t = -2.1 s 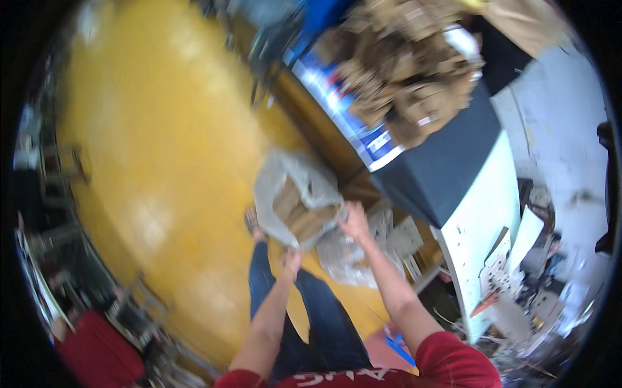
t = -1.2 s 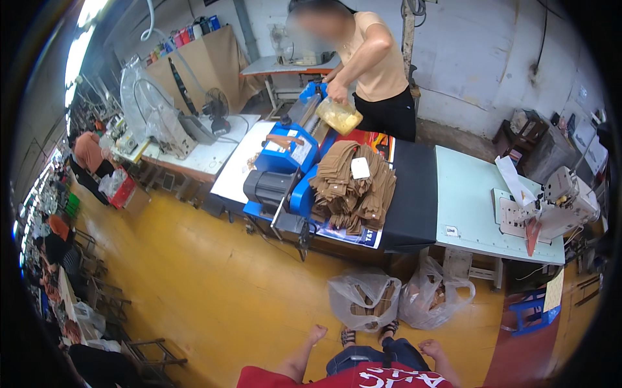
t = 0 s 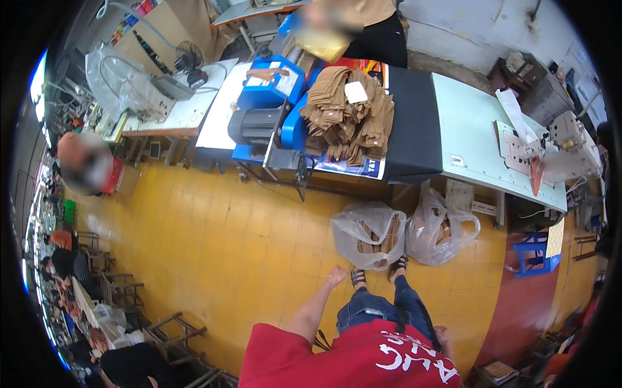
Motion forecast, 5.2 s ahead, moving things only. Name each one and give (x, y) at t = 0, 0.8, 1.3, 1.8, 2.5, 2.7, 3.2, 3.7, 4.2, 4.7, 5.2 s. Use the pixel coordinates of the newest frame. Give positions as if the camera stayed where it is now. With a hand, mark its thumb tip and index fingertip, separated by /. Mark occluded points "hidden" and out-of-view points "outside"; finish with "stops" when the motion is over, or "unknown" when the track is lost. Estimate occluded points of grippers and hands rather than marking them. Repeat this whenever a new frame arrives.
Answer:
left hand: (347, 271)/(344, 272) (332, 290)/(329, 291) (424, 248)/(419, 247) (544, 353)/(535, 358) unknown
right hand: (434, 328)/(433, 329) (431, 313)/(435, 312) (408, 347)/(403, 349) (452, 336)/(448, 335) (479, 348)/(473, 346) (491, 357)/(486, 358) outside outside outside unknown

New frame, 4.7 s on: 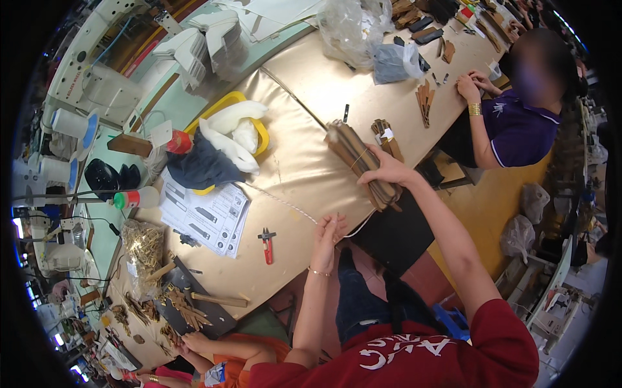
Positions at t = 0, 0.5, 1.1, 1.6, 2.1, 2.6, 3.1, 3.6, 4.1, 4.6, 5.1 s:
large bundle of long brown strips: (362, 163) (359, 199) (331, 225) (376, 242) (462, 345) outside outside outside outside outside outside
small bundle of brown strips with white label: (388, 140) (388, 140) (381, 137) (433, 190) (467, 356) outside outside outside outside (494, 373) (514, 357)
left hand: (333, 217)/(338, 213) (346, 193)/(360, 188) (313, 227)/(334, 201) (353, 245)/(383, 221) (465, 335)/(470, 328) (467, 387)/outside outside outside outside outside outside/(491, 386)
right hand: (362, 178)/(363, 146) (361, 228)/(371, 172) (374, 151)/(390, 142) (429, 202)/(440, 191) (455, 353)/(464, 354) outside outside outside outside (489, 373)/(491, 369) (510, 355)/(514, 349)

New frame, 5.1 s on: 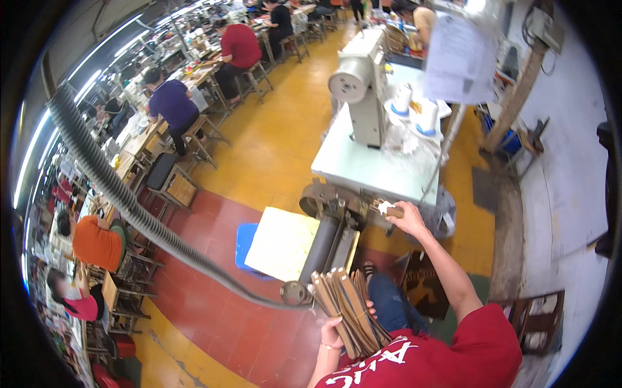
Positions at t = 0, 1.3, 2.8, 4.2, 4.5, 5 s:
large bundle of long brown strips: (348, 310) (392, 278) (404, 301) (401, 290) (401, 288) (385, 301)
small bundle of brown strips with white label: (387, 209) (391, 153) stops
thin yellow rubber band: hidden hidden (404, 303) (398, 289) (398, 287) hidden
left hand: (339, 320)/(363, 300) (386, 285)/(382, 270) (405, 310)/(401, 280) (394, 287)/(395, 279) (394, 284)/(395, 278) (369, 304)/(371, 301)
right hand: (388, 219)/(396, 206) (407, 269)/(393, 257) (389, 164)/(389, 147) (409, 278)/(402, 274) (408, 278)/(402, 279) (428, 275)/(430, 271)

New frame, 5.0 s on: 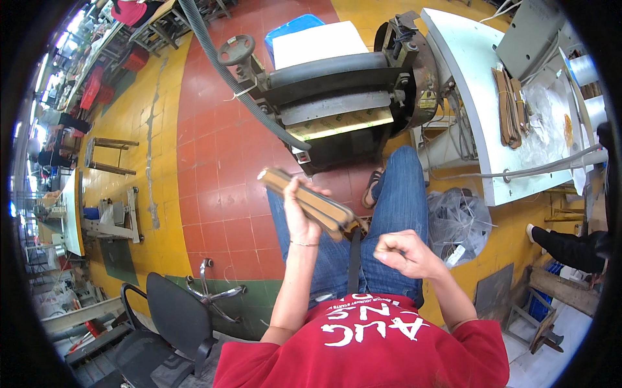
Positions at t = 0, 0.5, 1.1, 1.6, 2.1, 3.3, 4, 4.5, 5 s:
large bundle of long brown strips: (309, 204) (293, 213) (295, 188) (371, 232) (360, 230) (341, 166) (311, 179) (323, 178) (320, 176)
brown strip with rounded end: hidden hidden hidden hidden hidden hidden (338, 109) (313, 46) (313, 46)
left hand: (292, 178)/(299, 181) (278, 195)/(284, 195) (284, 176)/(292, 170) (384, 252)/(353, 241) (366, 247)/(376, 218) (357, 167)/(360, 157) (311, 173)/(322, 166) (322, 173)/(335, 165) (328, 171)/(335, 159)
right hand: (381, 253)/(389, 254) (480, 113)/(485, 114) (364, 217)/(357, 189) (388, 220)/(370, 204) (346, 243)/(357, 221) (364, 186)/(373, 175) (353, 138)/(356, 142) (341, 194)/(348, 188) (339, 188)/(348, 176)

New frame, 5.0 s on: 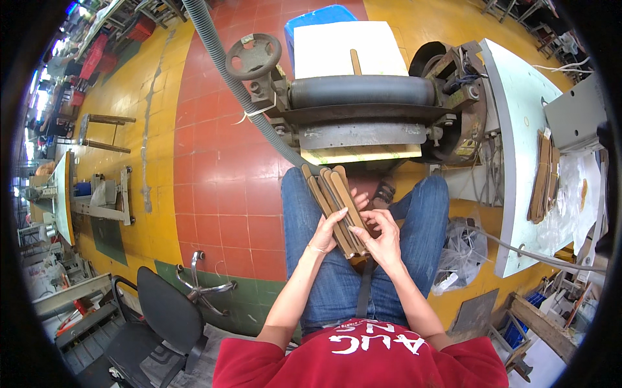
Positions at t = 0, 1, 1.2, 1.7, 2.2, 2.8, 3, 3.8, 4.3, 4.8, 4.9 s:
large bundle of long brown strips: (335, 210) (326, 206) (326, 209) (333, 209) (326, 202) stops
brown strip with rounded end: hidden (383, 177) (381, 146) (361, 59) (361, 59) (361, 59) (361, 59) (361, 59) hidden hidden hidden
brown strip with rounded end: hidden hidden hidden hidden (371, 171) (357, 84) (352, 59) stops
brown strip with rounded end: hidden hidden hidden hidden hidden (337, 193) (346, 187) (361, 56) stops
brown strip with rounded end: hidden hidden hidden hidden hidden hidden hidden (347, 200) (351, 180) (383, 132) (368, 68)
left hand: (345, 209)/(353, 190) (330, 198)/(339, 185) (331, 203)/(339, 190) (343, 207)/(349, 188) (339, 200)/(339, 185) (340, 202)/(340, 188) (342, 197)/(341, 187) (341, 203)/(343, 192) (337, 195)/(336, 185) (328, 200)/(336, 187) (334, 200)/(338, 185)
right hand: (355, 229)/(365, 215) (382, 184)/(386, 184) (385, 152)/(382, 154) (359, 228)/(368, 219) (378, 201)/(383, 203) (365, 199)/(370, 191) (367, 213)/(370, 212) (383, 193)/(378, 190) (372, 202)/(372, 200) (389, 155)/(392, 156) (375, 177)/(382, 169)

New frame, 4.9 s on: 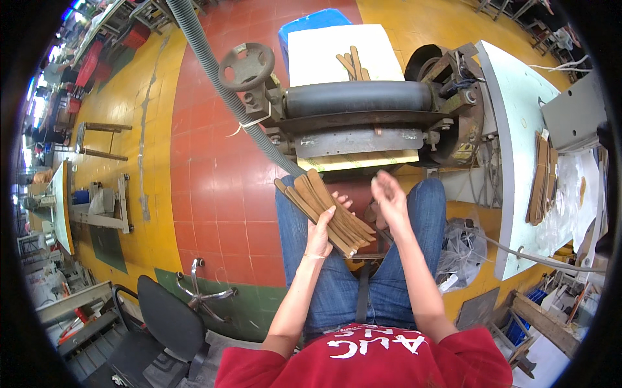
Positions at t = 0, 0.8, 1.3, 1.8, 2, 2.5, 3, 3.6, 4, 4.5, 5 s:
brown strip with rounded end: hidden hidden (345, 203) (346, 207) (369, 174) (375, 136) hidden hidden hidden hidden hidden
brown strip with rounded end: hidden hidden hidden hidden hidden (340, 218) (375, 170) hidden hidden hidden hidden
brown strip with rounded end: hidden hidden hidden hidden hidden hidden hidden hidden (350, 204) (380, 145) (367, 69)
left hand: (332, 208)/(335, 192) (329, 214)/(336, 197) (343, 211)/(350, 198) (338, 205)/(342, 200) (324, 202)/(334, 200) (325, 206)/(333, 199) (322, 203)/(328, 188) (329, 212)/(328, 184) (330, 209)/(333, 189) (329, 217)/(338, 190) (337, 207)/(330, 181)
right hand: (372, 183)/(379, 175) (345, 244)/(356, 225) (356, 236)/(363, 222) (369, 224)/(371, 219) (381, 201)/(379, 198) (382, 167)/(388, 162) (383, 192)/(378, 195) (352, 242)/(352, 233) (371, 219)/(373, 217) (389, 158)/(381, 161) (360, 242)/(363, 231)

